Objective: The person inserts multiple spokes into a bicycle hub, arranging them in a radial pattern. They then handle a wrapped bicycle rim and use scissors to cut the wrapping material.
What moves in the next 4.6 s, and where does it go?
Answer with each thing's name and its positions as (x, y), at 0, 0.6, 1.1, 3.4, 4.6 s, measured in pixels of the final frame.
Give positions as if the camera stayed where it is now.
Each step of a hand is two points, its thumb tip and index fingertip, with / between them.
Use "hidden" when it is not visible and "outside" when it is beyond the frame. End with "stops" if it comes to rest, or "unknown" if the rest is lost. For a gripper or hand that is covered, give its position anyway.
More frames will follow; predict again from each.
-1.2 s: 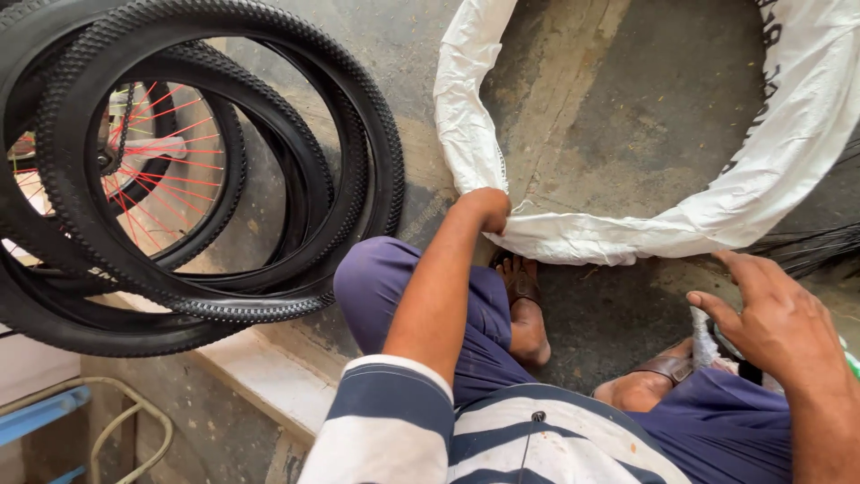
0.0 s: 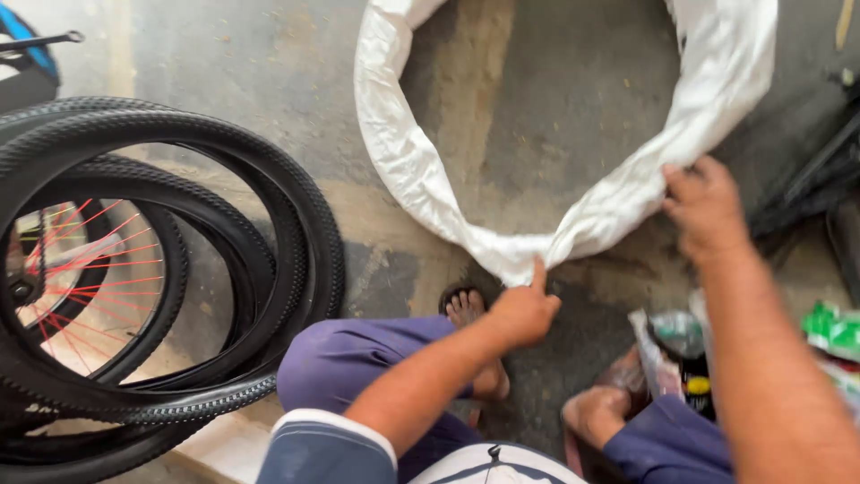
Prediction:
bicycle rim wrapped in white sacking: (562, 87) (546, 194) (574, 203) (558, 218) (514, 90)
left hand: (541, 323)/(543, 309) (522, 275)/(525, 260) (498, 219)/(490, 212) outside/(754, 457) (524, 247)/(505, 225)
right hand: (665, 168)/(670, 155) (762, 439)/(797, 435) outside unknown

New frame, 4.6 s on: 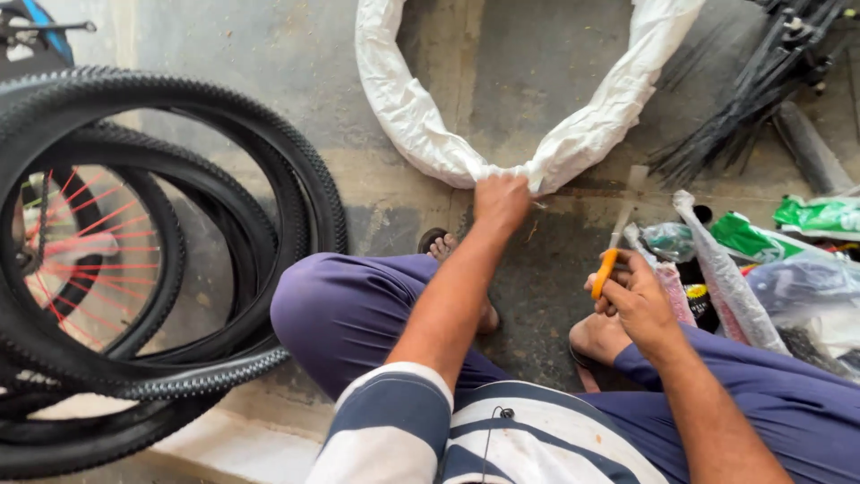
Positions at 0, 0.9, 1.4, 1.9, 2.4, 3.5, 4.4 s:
bicycle rim wrapped in white sacking: (524, 40) (525, 56) (521, 55) (526, 48) (533, 41) (519, 15) (518, 33)
orange-handled scissors: (611, 253) (601, 248) (534, 241) (497, 208) (497, 195) (514, 252) (514, 252)
left hand: (543, 196)/(522, 180) (512, 199)/(494, 189) (476, 182)/(472, 180) (476, 184)/(477, 184) (464, 190)/(465, 191) (514, 162)/(500, 157) (504, 185)/(502, 166)
right hand: (598, 279)/(601, 257) (590, 284)/(597, 266) (538, 257)/(522, 262) (512, 214)/(489, 229) (498, 218)/(493, 222) (537, 173)/(537, 168) (520, 168)/(519, 157)

